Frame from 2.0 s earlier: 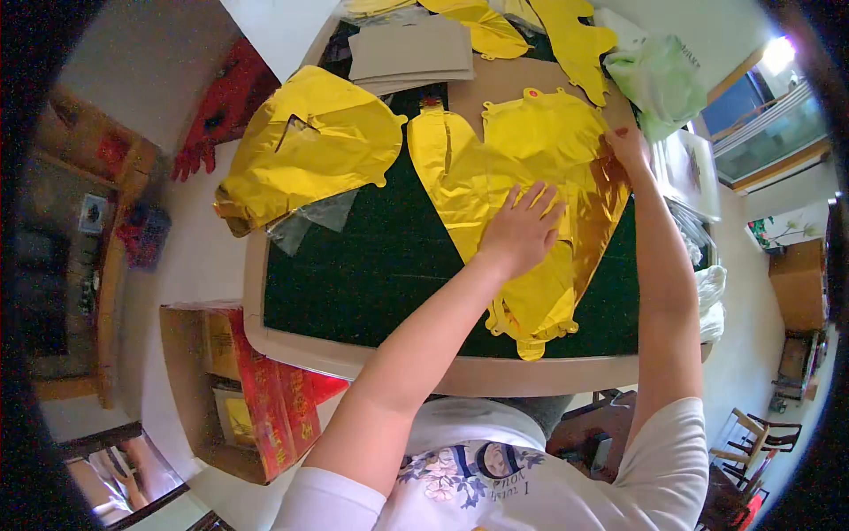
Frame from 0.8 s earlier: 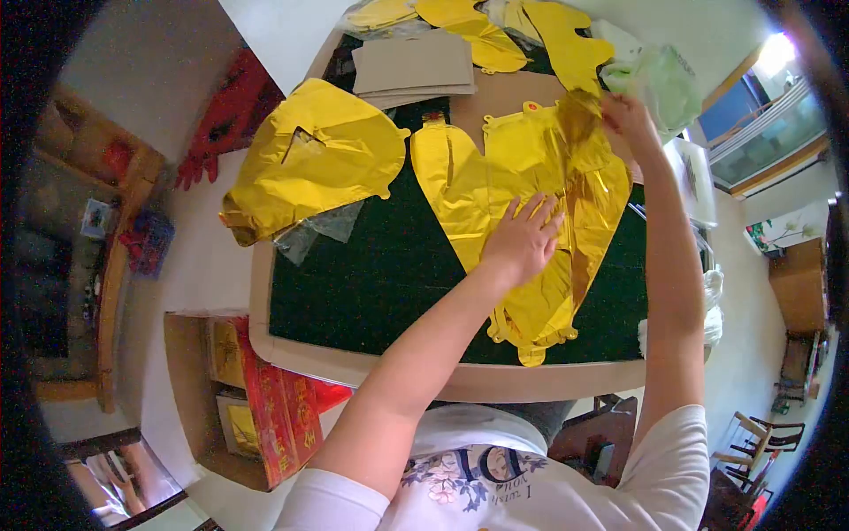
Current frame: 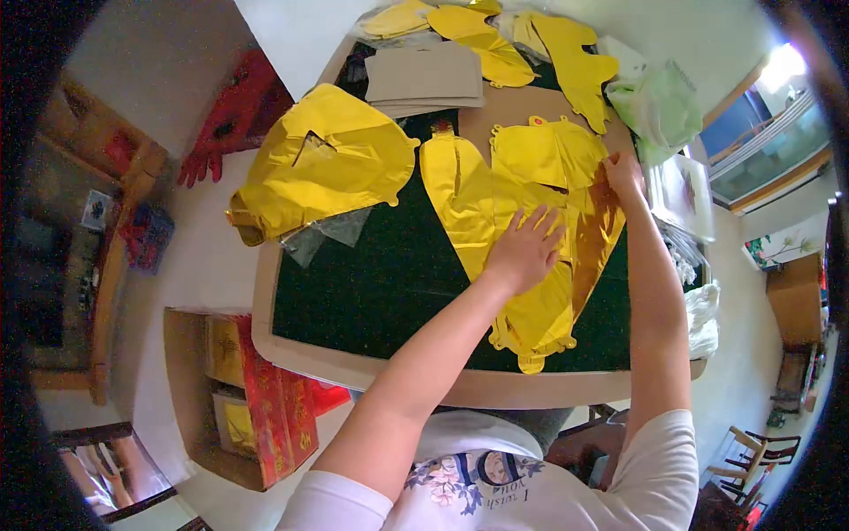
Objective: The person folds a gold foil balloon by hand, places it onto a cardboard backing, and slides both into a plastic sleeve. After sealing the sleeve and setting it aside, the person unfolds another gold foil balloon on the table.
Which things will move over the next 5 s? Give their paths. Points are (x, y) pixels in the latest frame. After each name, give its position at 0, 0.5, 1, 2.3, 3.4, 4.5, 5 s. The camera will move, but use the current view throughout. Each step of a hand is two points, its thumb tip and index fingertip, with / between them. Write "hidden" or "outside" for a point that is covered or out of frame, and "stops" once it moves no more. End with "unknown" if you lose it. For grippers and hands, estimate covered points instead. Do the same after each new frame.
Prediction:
right hand: (605, 159)/(613, 157) (605, 142)/(614, 141) (574, 184)/(565, 165) (570, 167)/(563, 153) (557, 184)/(553, 168) (606, 207)/(598, 191) (578, 218)/(567, 198)

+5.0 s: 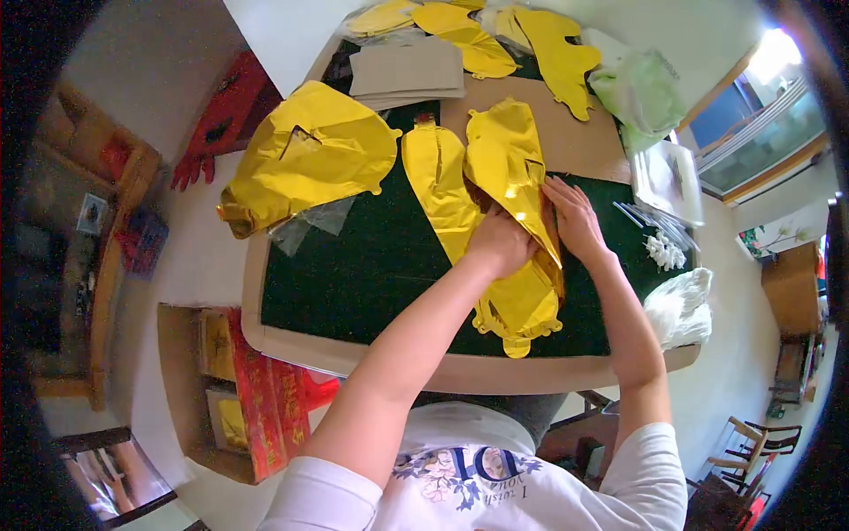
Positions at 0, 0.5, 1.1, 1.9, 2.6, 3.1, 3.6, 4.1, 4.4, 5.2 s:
gold foil balloon: (501, 200) (502, 201) (503, 208) (503, 208) (500, 205) (511, 218) (502, 209) stops
left hand: (537, 241)/(536, 208) (538, 239)/(538, 209) (536, 236)/(535, 214) (534, 241)/(529, 212) (536, 235)/(534, 212) (506, 204)/(508, 193) (532, 252)/(539, 231) (535, 258)/(540, 232) stops
right hand: (560, 202)/(548, 182) (557, 202)/(545, 182) (572, 230)/(563, 212) (560, 215)/(548, 191) (568, 254)/(554, 237) (565, 256)/(553, 241) (565, 254)/(554, 242) (554, 292)/(557, 275) (557, 295)/(559, 289) (588, 315)/(565, 293)

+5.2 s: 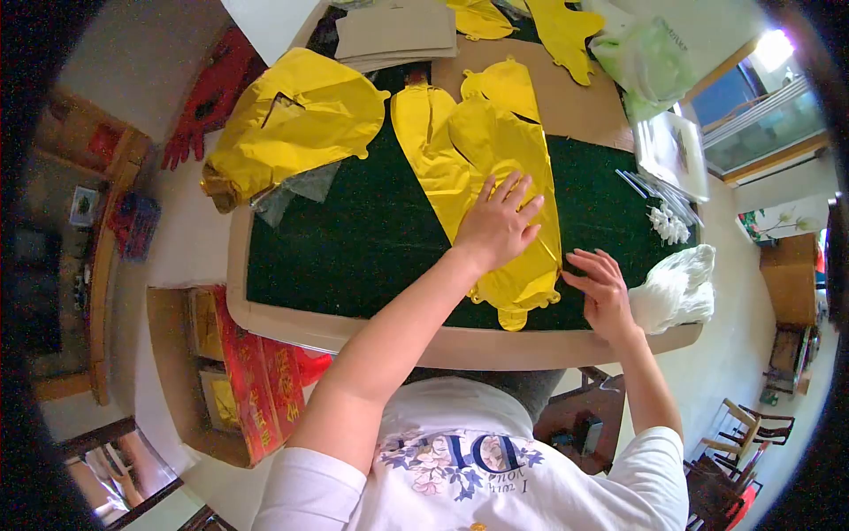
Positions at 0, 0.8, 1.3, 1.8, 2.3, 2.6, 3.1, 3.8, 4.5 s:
gold foil balloon: (495, 173) (497, 170) (498, 171) (490, 182) (488, 180) (506, 186) (487, 181) (503, 185) (509, 191)
left hand: (535, 227)/(538, 196) (535, 228)/(535, 196) (536, 222)/(536, 193) (409, 128)/(399, 136) (414, 120)/(403, 126) (448, 101)/(447, 107) (453, 117)/(411, 119) (462, 127)/(420, 105) (439, 164)/(448, 138)
right hand: (590, 288)/(566, 263) (551, 166)/(543, 145) (550, 214)/(543, 188) (548, 215)/(544, 188) (547, 220)/(545, 190) (545, 223)/(545, 191) unknown

